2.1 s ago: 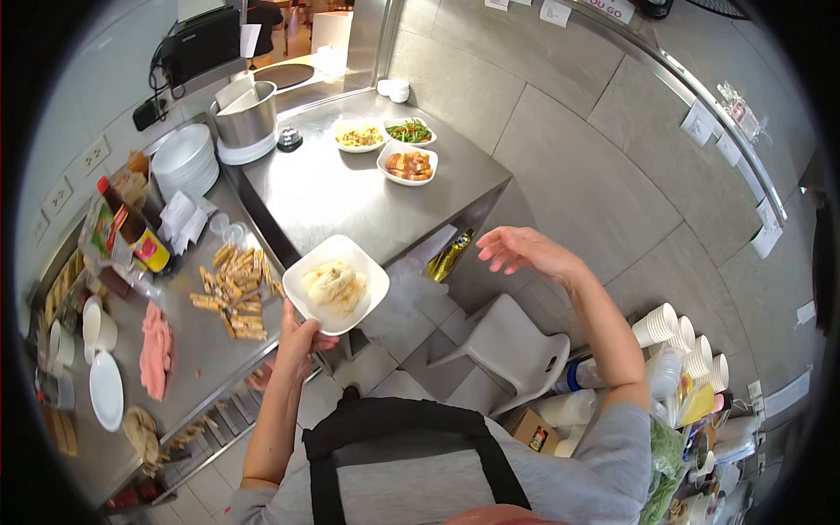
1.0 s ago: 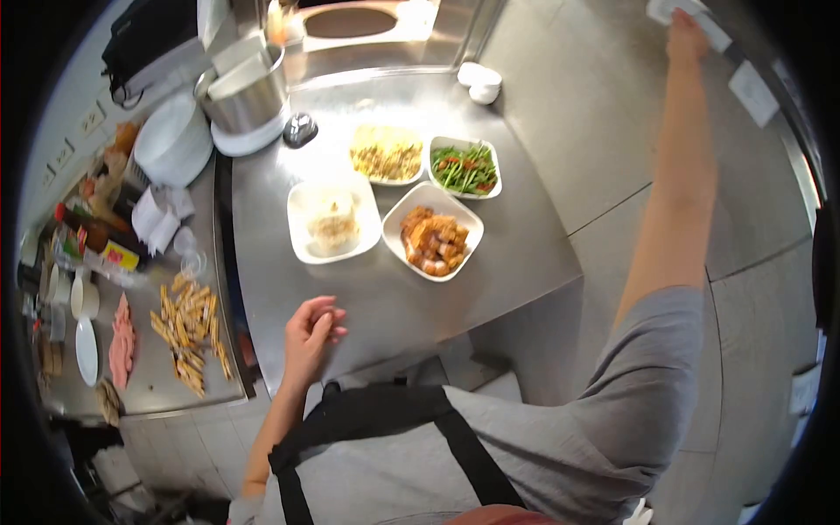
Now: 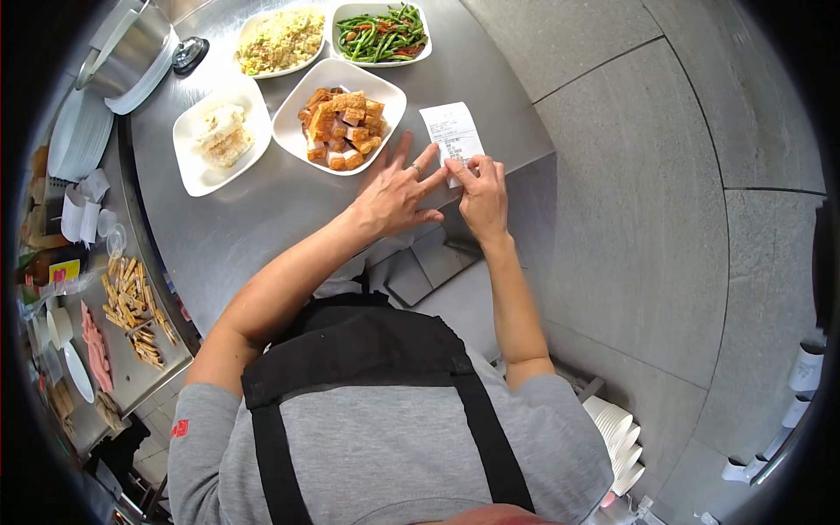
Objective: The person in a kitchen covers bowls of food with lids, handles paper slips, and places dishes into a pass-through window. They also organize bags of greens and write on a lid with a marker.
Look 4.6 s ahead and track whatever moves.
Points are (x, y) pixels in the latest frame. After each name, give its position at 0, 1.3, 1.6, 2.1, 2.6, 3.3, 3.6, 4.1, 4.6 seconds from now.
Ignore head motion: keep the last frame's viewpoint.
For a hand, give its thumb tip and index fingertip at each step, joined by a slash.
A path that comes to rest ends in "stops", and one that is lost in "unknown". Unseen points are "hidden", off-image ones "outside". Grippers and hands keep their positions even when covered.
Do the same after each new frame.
left hand: (439, 216)/(448, 168) (412, 233)/(440, 182) (410, 233)/(441, 181) (411, 232)/(440, 184) (311, 318)/(321, 302) (142, 405)/(142, 396) (131, 399)/(128, 389) (133, 406)/(131, 400) (137, 404)/(136, 400)

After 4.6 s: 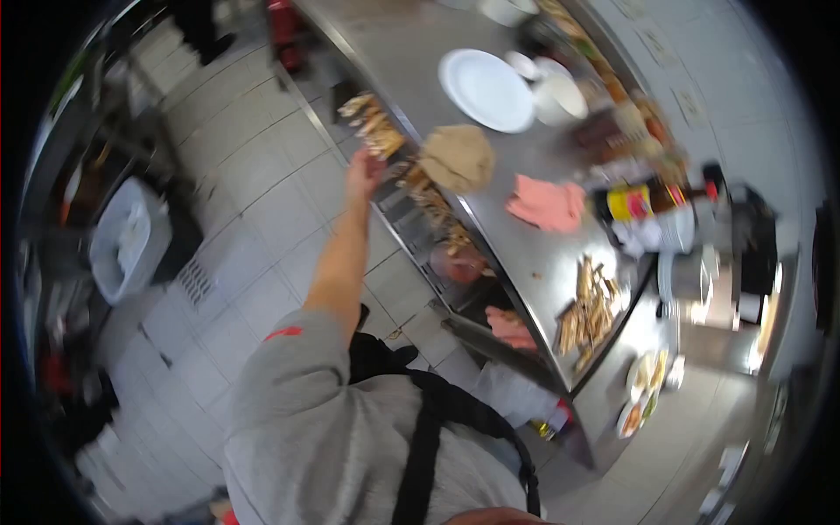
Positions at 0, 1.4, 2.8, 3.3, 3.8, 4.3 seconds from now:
white square bowl of steamed buns: (640, 374) (640, 374) (640, 374) (640, 374) (645, 374) (657, 354)
white square bowl of fried pork: (631, 417) (631, 417) (631, 417) (631, 417) (631, 414) (658, 396)
white square bowl of fried rice: (658, 369) (658, 369) (676, 299) (689, 289) stops
white square bowl of green beans: (650, 406) (650, 406) (679, 337) (687, 323) stops
wooden clothespin: (378, 157) (671, 412) (695, 335) (696, 332) stops
left hand: (365, 147)/(371, 147) (614, 433)/(615, 439) (678, 301)/(677, 300) (680, 332)/(677, 332) (644, 378)/(640, 367) (655, 354)/(655, 344)
right hand: (514, 446)/(510, 450) (670, 407)/(670, 408) (674, 349)/(672, 343) (667, 361)/(665, 353) (636, 427)/(632, 418) (653, 411)/(653, 404)

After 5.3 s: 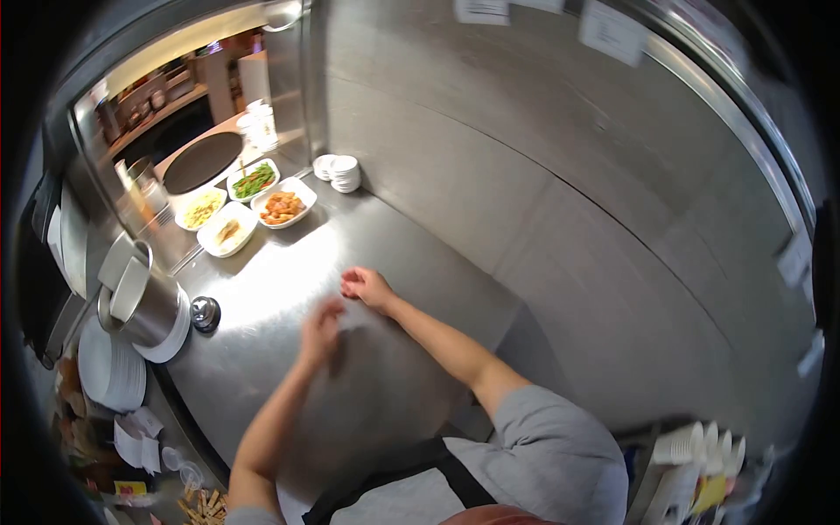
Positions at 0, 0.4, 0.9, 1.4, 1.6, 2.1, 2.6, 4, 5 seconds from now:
left hand: (337, 315)/(336, 302) (434, 430)/(452, 398) (429, 401)/(448, 378) outside unknown
right hand: (346, 284)/(341, 277) (555, 442)/(549, 439) outside unknown

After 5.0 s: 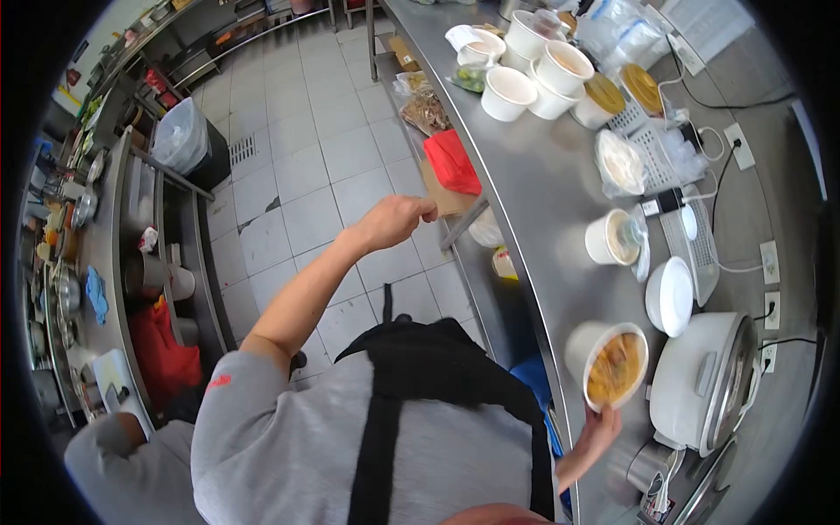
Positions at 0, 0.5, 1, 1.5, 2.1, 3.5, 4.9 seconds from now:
white paper tub of noodles: (610, 365) (429, 64) outside outside outside outside outside
left hand: (414, 216)/(427, 215) (327, 101)/(331, 100) (260, 83)/(264, 83) outside outside outside outside
right hand: (607, 403)/(607, 390) (460, 91)/(451, 90) (432, 11)/(427, 15) (501, 31)/(506, 34) outside (444, 0)/(446, 2) outside

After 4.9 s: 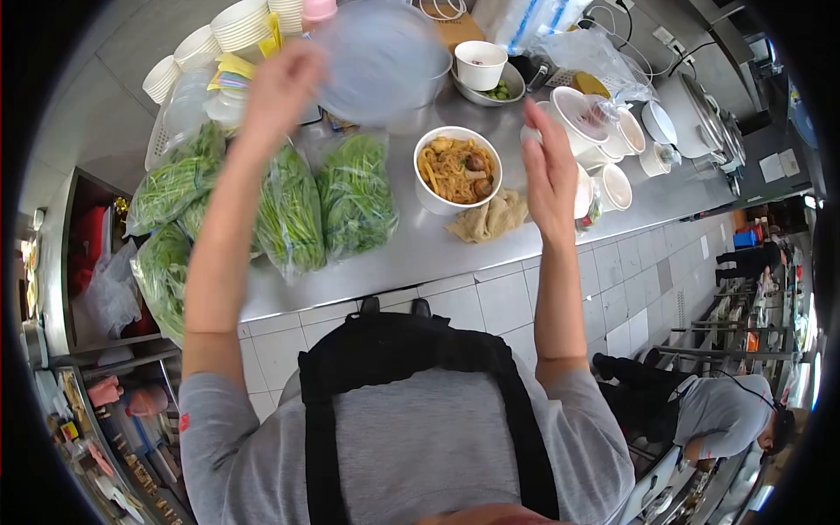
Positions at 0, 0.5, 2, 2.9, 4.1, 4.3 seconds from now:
clear round plastic lid: (378, 63) (471, 162) (458, 170) (457, 170) (448, 160) (448, 160)
left hand: (321, 58)/(324, 62) (412, 149)/(419, 153) (427, 176)/(425, 190) (463, 203)/(460, 203) (342, 108)/(328, 77) (334, 106)/(341, 72)
right hand: (532, 136)/(528, 111) (499, 151)/(494, 130) (447, 158)/(444, 130) (469, 157)/(474, 137) (380, 128)/(390, 115) (424, 206)/(434, 197)

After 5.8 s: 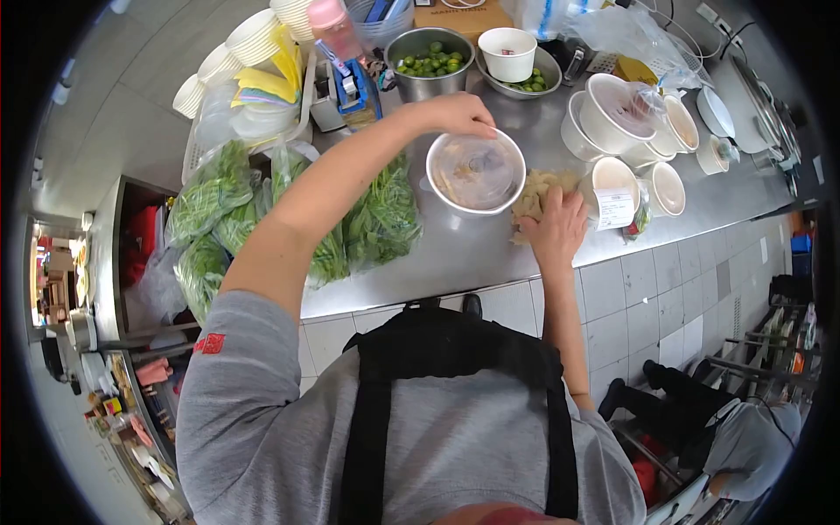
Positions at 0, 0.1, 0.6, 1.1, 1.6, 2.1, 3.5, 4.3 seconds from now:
white paper tub of noodles: (475, 171) (476, 171) (480, 144) (478, 142) (477, 143) (474, 146) (537, 161) (599, 170)
clear round plastic lid: (475, 168) (476, 168) (482, 138) (479, 137) (478, 138) (476, 139) (535, 157) (598, 166)
crumpled tan wiping cloth: (541, 199) (542, 201) (520, 192) (501, 204) (491, 206) (495, 208) (601, 312) (706, 213)
left hand: (491, 133)/(487, 134) (485, 131)/(486, 126) (445, 112)/(455, 97) (441, 116)/(451, 100) (438, 118)/(444, 104) (433, 122)/(435, 110) (503, 173)/(509, 161) (651, 241)/(664, 216)
right hand: (529, 217)/(546, 191) (526, 215)/(537, 185) (507, 187)/(516, 179) (490, 189)/(497, 186) (498, 188)/(505, 185) (501, 194)/(506, 189) (620, 299)/(611, 288) (684, 187)/(684, 191)

